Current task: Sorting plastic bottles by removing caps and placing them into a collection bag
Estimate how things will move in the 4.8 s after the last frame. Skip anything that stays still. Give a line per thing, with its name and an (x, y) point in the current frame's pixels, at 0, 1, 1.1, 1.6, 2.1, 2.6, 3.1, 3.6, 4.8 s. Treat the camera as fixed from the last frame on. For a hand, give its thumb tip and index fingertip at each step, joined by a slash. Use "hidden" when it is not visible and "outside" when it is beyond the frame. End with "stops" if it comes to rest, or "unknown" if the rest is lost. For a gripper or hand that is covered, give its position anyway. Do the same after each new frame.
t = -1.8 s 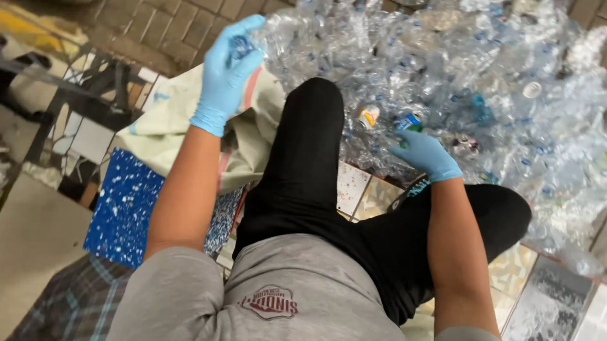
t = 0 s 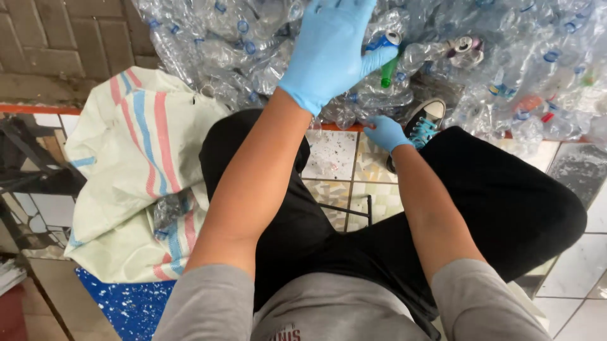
blue drink can: (383, 43) (381, 43) (376, 47) (397, 4) (436, 72) (398, 163) (393, 106) (399, 160) (389, 131)
left hand: (392, 46)/outside (366, 64)/(358, 13) (366, 65)/(359, 14) (381, 88)/outside (440, 112)/(454, 19) (393, 171)/(401, 146) (387, 120)/(395, 103) (397, 175)/(423, 152) (404, 149)/(413, 99)
right hand: (364, 127)/(367, 120) (377, 43)/(392, 37) (376, 49)/(389, 41) (406, 7)/outside (432, 133)/(501, 11) (401, 205)/(393, 142) (375, 126)/(395, 91) (387, 163)/(392, 132) (376, 135)/(389, 109)

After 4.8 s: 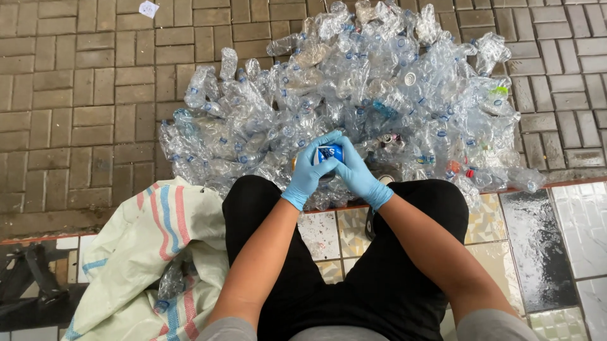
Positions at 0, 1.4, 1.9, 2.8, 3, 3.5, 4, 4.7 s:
blue drink can: (329, 155) (342, 184) (334, 180) (336, 187) (337, 185) (339, 179) (337, 167) (334, 148)
left hand: (338, 159)/(334, 133) (350, 173)/(357, 153) (330, 148)/(344, 145) (324, 153)/(342, 154) (326, 153)/(340, 153) (339, 139)/(351, 147) (333, 145)/(345, 132) (325, 137)/(334, 144)
right hand: (323, 161)/(326, 146) (323, 159)/(316, 149) (330, 145)/(326, 144) (338, 144)/(328, 145) (340, 140)/(329, 143) (343, 135)/(329, 139) (353, 130)/(362, 109) (326, 142)/(326, 129)

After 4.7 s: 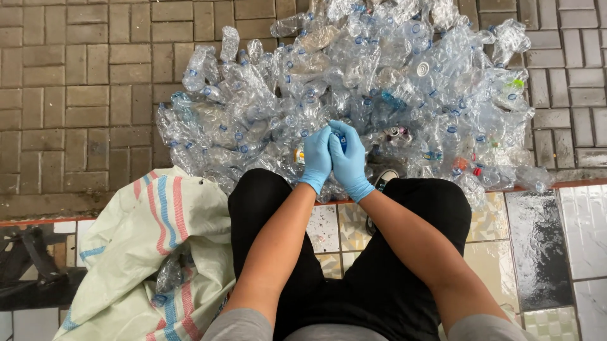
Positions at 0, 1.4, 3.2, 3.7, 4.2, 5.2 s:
blue drink can: (339, 142) (160, 293) hidden hidden hidden hidden
clear plastic bottle with blue neck ring: hidden hidden hidden hidden (322, 178) (337, 157)
left hand: (330, 130)/(339, 137) (173, 305)/(154, 275) unknown
right hand: (331, 136)/(332, 122) (336, 193)/(339, 186) (349, 174)/(351, 175) (312, 187)/(330, 185) (332, 169)/(340, 172) (364, 171)/(322, 172)

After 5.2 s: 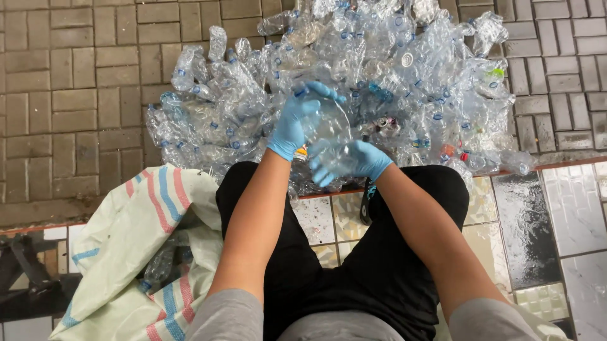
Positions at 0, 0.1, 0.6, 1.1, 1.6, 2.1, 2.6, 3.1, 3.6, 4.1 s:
clear plastic bottle with blue neck ring: (327, 130) (333, 139) (323, 145) (318, 144) (316, 132) (313, 120) (313, 117) (327, 141) (316, 116) (316, 147)
left hand: (321, 105)/(325, 91) (324, 111)/(330, 100) (296, 114)/(310, 111) (319, 101)/(317, 108) (327, 99)/(322, 101) (321, 85)/(318, 88) (308, 92)/(306, 94) (339, 110)/(334, 120) (327, 95)/(322, 100) (321, 133)/(319, 133)
right hand: (354, 142)/(314, 147) (363, 154)/(311, 160) (344, 158)/(306, 163) (337, 170)/(308, 165) (310, 156)/(307, 132) (308, 147)/(322, 128) (327, 127)/(321, 121) (326, 178)/(310, 150) (307, 137)/(321, 108) (323, 161)/(313, 133)

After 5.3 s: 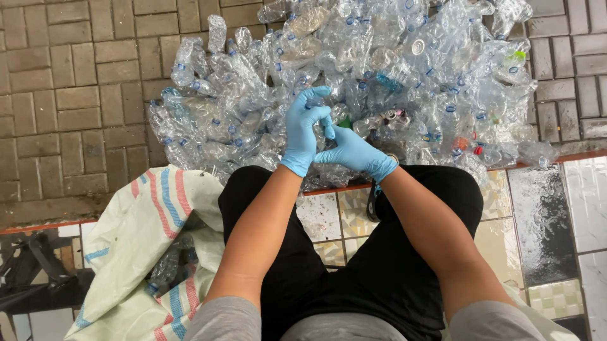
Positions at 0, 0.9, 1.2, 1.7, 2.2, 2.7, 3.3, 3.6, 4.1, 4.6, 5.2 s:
clear plastic bottle with blue neck ring: (321, 133) (326, 129) (309, 136) (347, 164) (335, 152) (337, 127) (342, 117) (329, 123) (335, 161) (354, 180) (329, 150)
left hand: (329, 109)/(330, 92) (336, 110)/(330, 107) (320, 111)/(314, 111) (345, 142)/(343, 137) (353, 119)/(359, 115) (351, 111)/(354, 104) (355, 101)/(362, 89) (349, 103)/(355, 95) (369, 139)/(377, 128) (391, 155)/(391, 158) (353, 136)/(349, 134)
right hand: (315, 161)/(325, 145) (316, 146)/(329, 135) (311, 156)/(312, 129) (360, 154)/(323, 160) (340, 176)/(328, 168) (323, 148)/(333, 141) (322, 139)/(324, 130) (316, 145)/(312, 124) (341, 179)/(319, 157) (356, 192)/(353, 195) (335, 179)/(322, 156)

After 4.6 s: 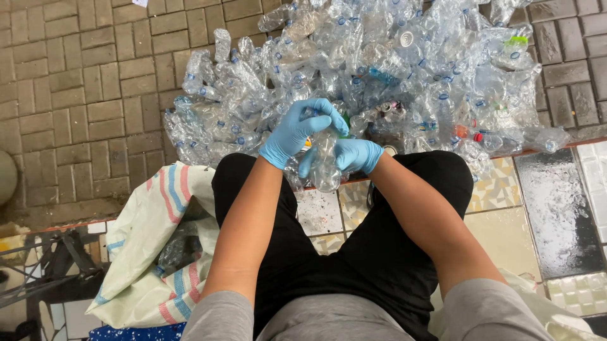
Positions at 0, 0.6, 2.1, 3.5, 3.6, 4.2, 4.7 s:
clear plastic bottle with blue neck ring: (322, 154) (305, 131) (180, 234) (180, 247) (180, 247) (180, 247) hidden
left hand: (337, 119)/(343, 124) (317, 112)/(315, 111) (164, 252)/(153, 239) (226, 183)/(219, 173) (247, 162)/(242, 152) (320, 128)/(321, 124) (312, 134)/(310, 128)
right hand: (320, 163)/(323, 168) (307, 156)/(298, 137) (318, 176)/(323, 163) (324, 184)/(330, 174) (323, 186)/(329, 175) (337, 155)/(343, 138) (322, 157)/(329, 140)

